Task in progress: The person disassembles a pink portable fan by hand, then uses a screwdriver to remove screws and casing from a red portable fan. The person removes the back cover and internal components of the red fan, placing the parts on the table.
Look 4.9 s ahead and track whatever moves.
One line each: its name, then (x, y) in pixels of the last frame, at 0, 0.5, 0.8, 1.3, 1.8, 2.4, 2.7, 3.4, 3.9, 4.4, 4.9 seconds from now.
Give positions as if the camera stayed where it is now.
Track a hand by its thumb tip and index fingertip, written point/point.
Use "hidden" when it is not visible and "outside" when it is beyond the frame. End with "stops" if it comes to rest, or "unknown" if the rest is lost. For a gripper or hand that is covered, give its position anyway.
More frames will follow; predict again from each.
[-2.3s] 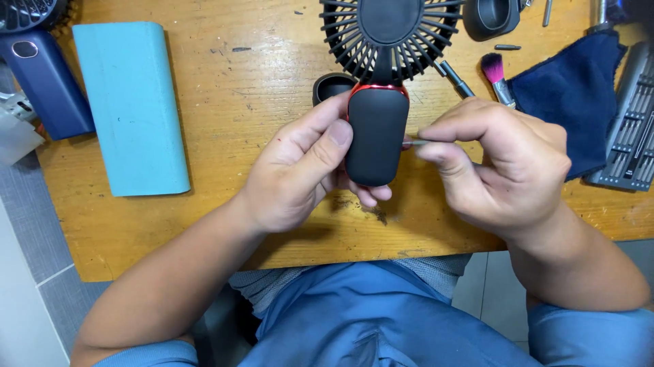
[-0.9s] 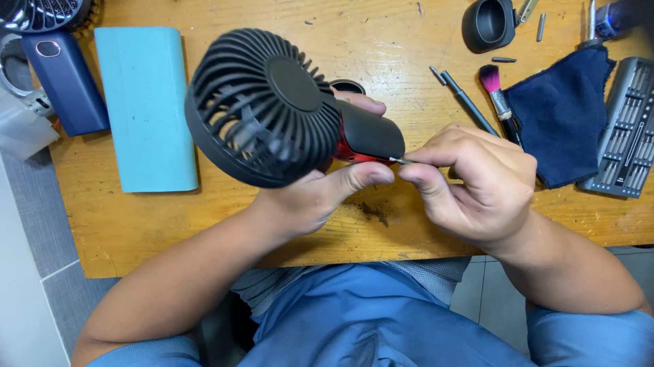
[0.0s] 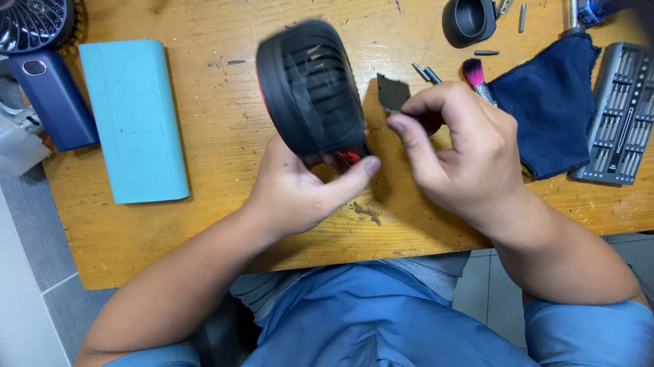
red and black portable fan: (317, 102) (320, 70) (336, 46) (288, 59) (264, 53) (295, 66) (291, 68) (296, 65) (305, 68) (345, 88) (354, 101)
plain black back cover: (392, 94) (386, 72) (374, 82) (379, 68) stops
black front cover with logo and button hole: hidden hidden hidden hidden (290, 142) (328, 123) (332, 122) (334, 124) (307, 138) (325, 154) (344, 166)
small metal screwdriver bit: (394, 112) (405, 89) (401, 109) (382, 131) (382, 135) (374, 151) (382, 156) (379, 159) (386, 158) (382, 154) (380, 152)
left hand: (371, 167)/(363, 144) (313, 139)/(331, 72) (301, 106)/(343, 73) (325, 123)/(313, 132) (265, 104)/(303, 124) (287, 96)/(350, 64) (296, 102)/(353, 86) (296, 102)/(353, 82) (293, 117)/(336, 104) (313, 120)/(368, 115) (333, 146)/(366, 113)
right hand: (398, 116)/(411, 111) (416, 96)/(415, 82) (416, 113)/(409, 101) (399, 139)/(388, 129) (399, 143)/(389, 131) (383, 157)/(383, 144) (391, 162)/(394, 148) (390, 170)/(388, 157) (395, 167)/(397, 157) (392, 162)/(396, 142) (390, 156)/(397, 149)

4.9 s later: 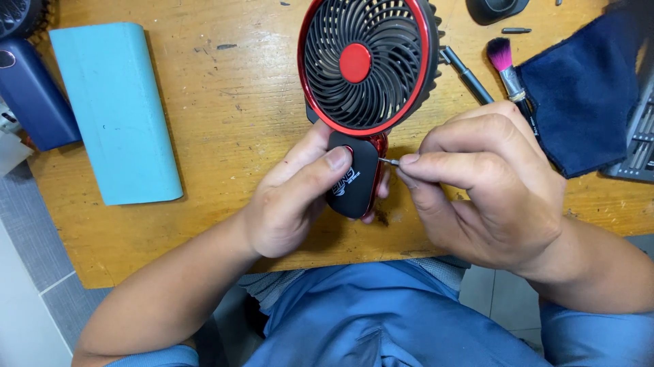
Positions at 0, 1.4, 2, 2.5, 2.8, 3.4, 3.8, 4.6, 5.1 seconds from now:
red and black portable fan: (364, 102) (369, 88) (362, 74) (352, 70) (345, 65) (369, 56) (318, 47) (287, 47) (273, 51)
black front cover with logo and button hole: (352, 175) (354, 165) (353, 151) (348, 146) (345, 141) (356, 126) (352, 124) (341, 109) (346, 108)
small metal screwdriver bit: (392, 162) (402, 148) (395, 148) (390, 158) (384, 162) (389, 166) (409, 151) (400, 148) (406, 141)
left hand: (340, 156)/(376, 114) (336, 152)/(369, 100) (326, 144)/(356, 84) (318, 137)/(350, 78) (315, 129)/(351, 75) (317, 124)/(359, 57) (323, 152)/(361, 75) (318, 141)/(343, 56) (331, 150)/(334, 56)
right hand: (404, 165)/(413, 160) (404, 152)/(413, 144) (394, 152)/(398, 142) (377, 164)/(386, 154) (376, 164)/(383, 151) (380, 171)/(388, 159) (407, 148)/(407, 135) (403, 147)/(412, 138) (402, 138)/(420, 133)

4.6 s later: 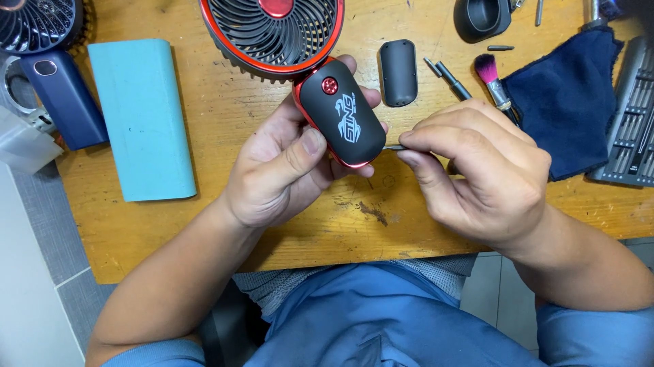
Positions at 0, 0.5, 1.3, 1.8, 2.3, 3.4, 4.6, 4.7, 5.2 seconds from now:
red and black portable fan: (294, 56) (282, 60) (270, 66) (266, 70) (261, 71) (268, 112) (299, 133) (302, 135) (263, 112)
black front cover with logo and button hole: (342, 112) (348, 111) (348, 110) (348, 108) (349, 105) (357, 114) (376, 123) (376, 122) (356, 111)
small metal screwdriver bit: (396, 148) (402, 141) (405, 139) (402, 142) (399, 145) (396, 143) (398, 148) (398, 145) (404, 130)
left hand: (321, 140)/(345, 65) (333, 148)/(337, 66) (340, 148)/(334, 67) (341, 149)/(340, 81) (344, 147)/(336, 71) (367, 157)/(363, 126) (373, 157)/(368, 142) (372, 155)/(369, 144) (362, 157)/(365, 132)
right hand: (400, 148)/(407, 138) (399, 139)/(415, 134) (401, 137)/(413, 139) (399, 139)/(412, 141) (397, 144)/(407, 145) (396, 142)/(407, 145) (393, 143)/(407, 140) (392, 140)/(408, 141) (402, 127)/(412, 132)

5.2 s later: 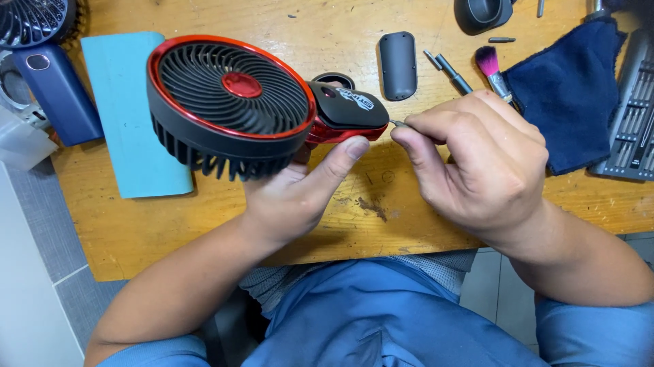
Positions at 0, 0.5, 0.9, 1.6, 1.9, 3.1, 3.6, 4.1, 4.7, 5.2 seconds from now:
red and black portable fan: (255, 107) (265, 72) (259, 76) (312, 52) (309, 48) (301, 61) (312, 42) (323, 48) (318, 54) (309, 54)
plain black back cover: (398, 65) (398, 65) (398, 65) (398, 57) (403, 62) (403, 62) (404, 58) (401, 84) (412, 84) (365, 117)
black front cover with logo and button hole: (349, 105) (342, 99) (333, 114) (368, 45) (351, 34) stops
small metal screwdriver bit: (399, 123) (401, 129) (389, 143) (409, 80) (422, 62) (383, 121) (387, 115) (387, 115) (387, 115) hidden
left hand: (358, 152)/(361, 126) (332, 137)/(336, 87) (323, 150)/(334, 86) (335, 121)/(339, 75) (308, 125)/(338, 65) (295, 126)/(332, 83) (297, 105)/(334, 54) (337, 124)/(355, 85) (329, 132)/(351, 82) (336, 135)/(341, 97)
right hand: (398, 121)/(409, 126) (398, 130)/(412, 128) (382, 145)/(400, 141) (421, 84)/(431, 91) (439, 68)/(440, 66) (397, 125)/(402, 117) (410, 69)/(440, 30) (417, 96)/(417, 88) (435, 92)/(451, 75) (375, 164)/(380, 123)

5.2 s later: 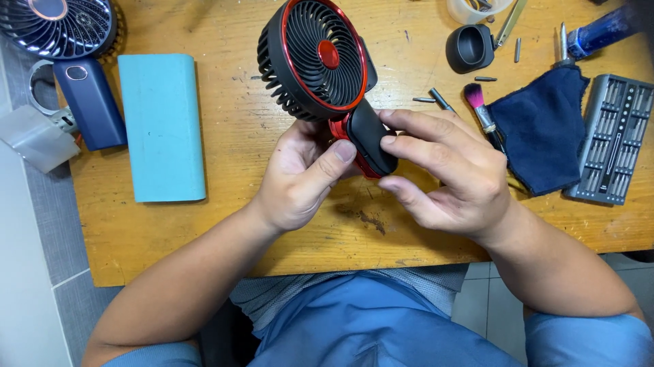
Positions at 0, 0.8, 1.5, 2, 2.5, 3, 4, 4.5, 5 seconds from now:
red and black portable fan: (325, 84) (324, 88) (323, 88) (328, 84) (327, 80) (333, 80) (350, 89) (351, 90) (228, 55)
plain black back cover: (372, 138) (376, 137) (374, 137) (368, 133) (370, 123) (365, 129) (372, 130) (440, 97) (488, 59)
left hand: (345, 153)/(350, 121) (356, 158)/(355, 120) (356, 159)/(352, 119) (349, 145)/(350, 109) (334, 125)/(354, 106) (335, 126)/(357, 113) (332, 124)/(369, 123) (340, 139)/(371, 117) (244, 103)/(274, 51)
right hand: (379, 180)/(385, 144) (379, 175)/(383, 130) (381, 171)/(385, 132) (403, 164)/(377, 129) (401, 155)/(386, 121) (393, 168)/(382, 138) (395, 166)/(396, 137) (486, 86)/(478, 94) (540, 50)/(528, 59)

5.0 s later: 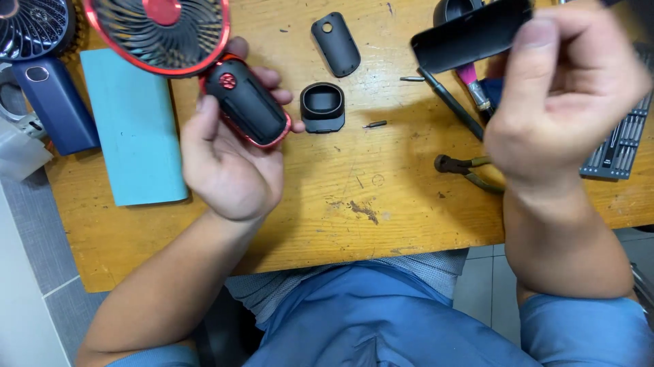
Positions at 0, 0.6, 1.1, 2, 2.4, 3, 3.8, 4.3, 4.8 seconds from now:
red and black portable fan: (189, 49) (224, 63) (268, 75) (300, 76) (296, 77) (261, 53) (311, 81) (293, 59) (299, 49)
plain black back cover: (472, 36) (402, 76) (381, 91) (392, 77) (369, 83) (356, 91) stops
small metal screwdriver bit: (376, 124) (376, 124) (376, 124) (376, 124) (376, 124) (369, 127) (356, 131) (366, 130) (377, 129)
left hand: (210, 101)/(241, 41) (224, 109)/(272, 54) (254, 121)/(296, 81) (280, 118)/(320, 85) (327, 145)/(324, 91) (281, 100)/(295, 79) (295, 119)/(317, 88) (274, 100)/(304, 77) (286, 94)/(316, 67)
right hand: (532, 22)/(520, 33) (443, 49)/(438, 55) (426, 63)/(421, 73) (440, 51)/(437, 58) (416, 57)/(417, 43) (354, 149)/(356, 139) (372, 134)/(361, 132) (364, 135)/(364, 126) (354, 261)/(356, 243)

